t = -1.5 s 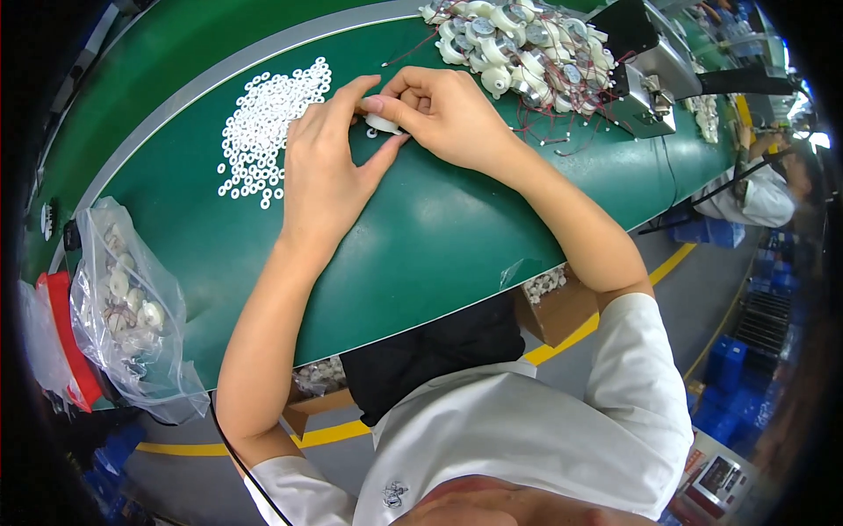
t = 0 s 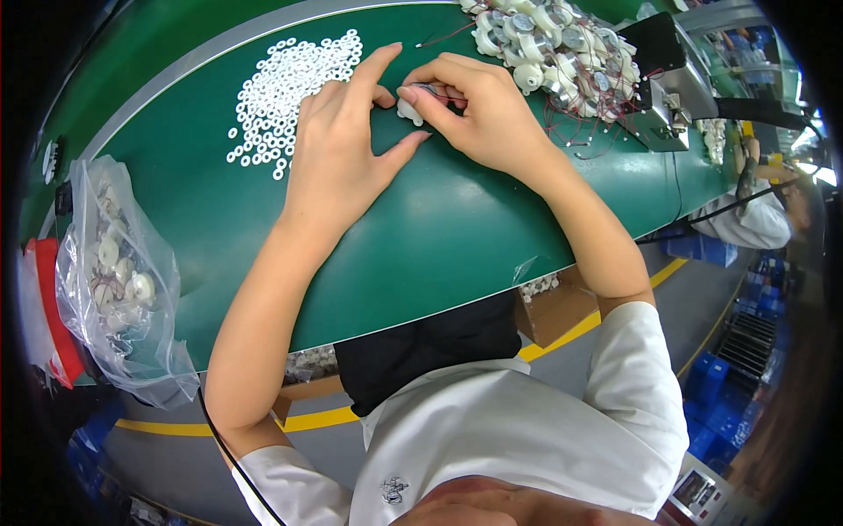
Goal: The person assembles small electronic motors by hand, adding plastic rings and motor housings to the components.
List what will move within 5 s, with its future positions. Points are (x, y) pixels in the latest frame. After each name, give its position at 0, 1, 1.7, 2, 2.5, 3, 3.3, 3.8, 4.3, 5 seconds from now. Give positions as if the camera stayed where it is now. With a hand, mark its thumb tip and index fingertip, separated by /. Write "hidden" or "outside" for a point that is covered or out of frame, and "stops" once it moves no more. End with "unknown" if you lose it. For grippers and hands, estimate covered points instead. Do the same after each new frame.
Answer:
small motor with white housing and wires: (415, 104) hidden (571, 43) (572, 13) hidden hidden hidden hidden hidden hidden
small motor with white housing and wires: hidden hidden hidden hidden hidden hidden hidden hidden (331, 304) (421, 88)
small motor with white housing and wires: hidden hidden hidden hidden hidden hidden hidden hidden (320, 345) (399, 235)
left hand: (410, 137)/(403, 52) (403, 155)/(409, 108) (393, 156)/(407, 105) (385, 150)/(395, 102) (132, 343)/(135, 331) (156, 283)/(128, 285) (161, 273)/(134, 277) (119, 306)/(111, 292) (380, 345)/(351, 296) (421, 231)/(411, 125)
right hand: (408, 99)/(412, 88) (407, 117)/(404, 98) (563, 50)/(563, 30) (564, 23)/outside (389, 168)/(365, 146) (390, 169)/(372, 157) (387, 181)/(369, 170) (384, 183)/(371, 173) (414, 221)/(340, 193) (409, 123)/(401, 100)

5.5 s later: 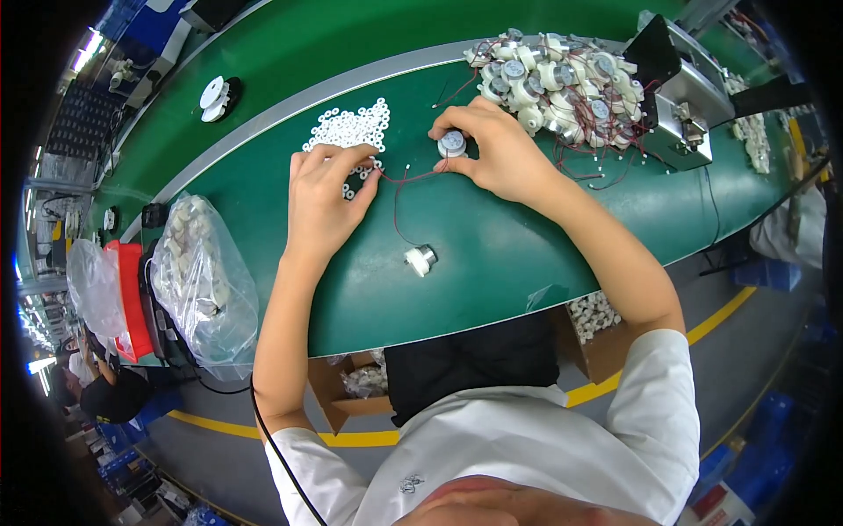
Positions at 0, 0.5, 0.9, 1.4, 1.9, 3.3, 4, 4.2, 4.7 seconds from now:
left hand: (371, 174)/(375, 153) (403, 165)/(402, 129) (412, 154)/(414, 144) (425, 161)/(428, 129) (444, 160)/(421, 111) (448, 169)/(422, 108) (445, 179)/(440, 130) (446, 175)/(444, 132) (443, 176)/(439, 141)
right hand: (438, 171)/(437, 135) (455, 143)/(463, 132) (455, 127)/(463, 126) (461, 135)/(459, 127) (446, 136)/(441, 124) (445, 142)/(443, 129) (446, 146)/(440, 130) stops

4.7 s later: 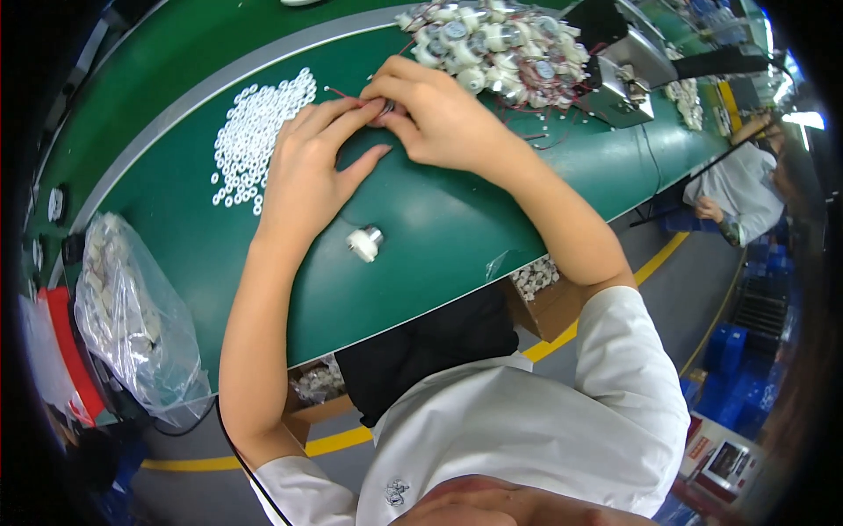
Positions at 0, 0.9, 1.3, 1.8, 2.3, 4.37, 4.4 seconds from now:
small motor with white housing and wires: (385, 110) (537, 21) hidden hidden hidden hidden hidden
small motor with white housing and wires: (365, 242) (369, 221) (370, 182) (364, 168) (375, 130) (370, 122) (370, 122)
left hand: (377, 150)/(372, 110) (375, 241)/(373, 206) (380, 201)/(377, 157) (370, 186)/(346, 103) (305, 150)/(307, 89) (370, 156)/(370, 107) (370, 156)/(370, 107)
right hand: (383, 115)/(368, 99) (516, 8)/(522, 5) outside (349, 143)/(350, 93) (368, 143)/(355, 134) (359, 126)/(367, 107) (359, 126)/(367, 107)

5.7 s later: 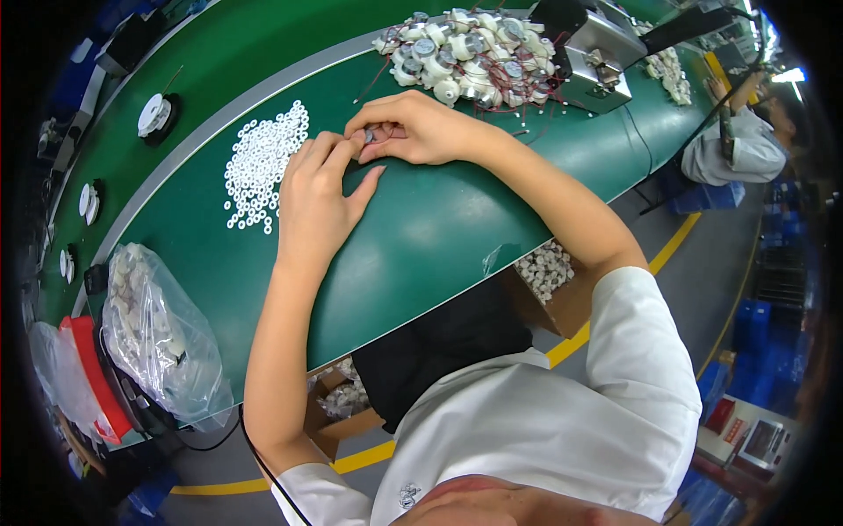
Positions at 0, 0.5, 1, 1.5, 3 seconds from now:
small motor with white housing and wires: (367, 137) (367, 150) (362, 148) (537, 10) hidden
left hand: (370, 173)/(359, 143) (361, 185)/(355, 157) (375, 182)/(363, 148) (373, 186)/(375, 149) (187, 352)/(157, 325)
right hand: (367, 159)/(351, 141) (374, 158)/(350, 145) (367, 160)/(351, 147) (527, 14)/outside (339, 203)/(346, 198)

